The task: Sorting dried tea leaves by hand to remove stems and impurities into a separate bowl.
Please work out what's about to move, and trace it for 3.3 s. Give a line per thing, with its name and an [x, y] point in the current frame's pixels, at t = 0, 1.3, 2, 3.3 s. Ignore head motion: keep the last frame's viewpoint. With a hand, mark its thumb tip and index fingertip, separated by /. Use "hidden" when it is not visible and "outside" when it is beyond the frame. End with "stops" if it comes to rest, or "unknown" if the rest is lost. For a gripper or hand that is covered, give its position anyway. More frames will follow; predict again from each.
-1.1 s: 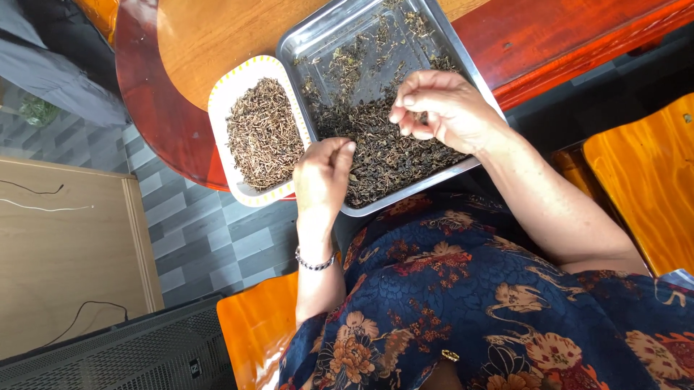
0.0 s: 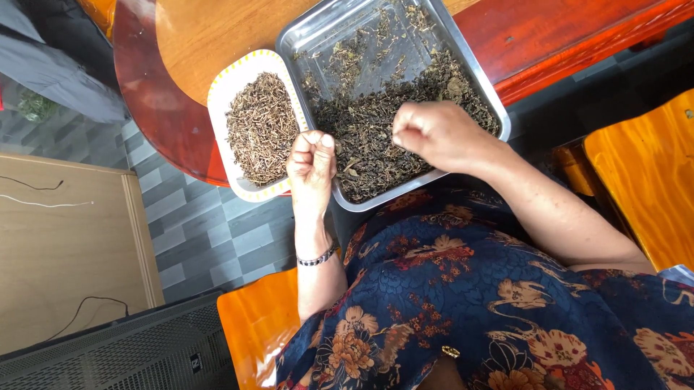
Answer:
pinch of dried tea stems: [395, 134] [394, 127] [387, 130] [376, 115]
left hand: [327, 138]/[329, 142] [339, 150]/[340, 144] [363, 129]/[361, 123] [338, 129]/[344, 130]
right hand: [402, 132]/[398, 138] [400, 125]/[392, 123] [397, 133]/[394, 136] [383, 111]/[380, 121]

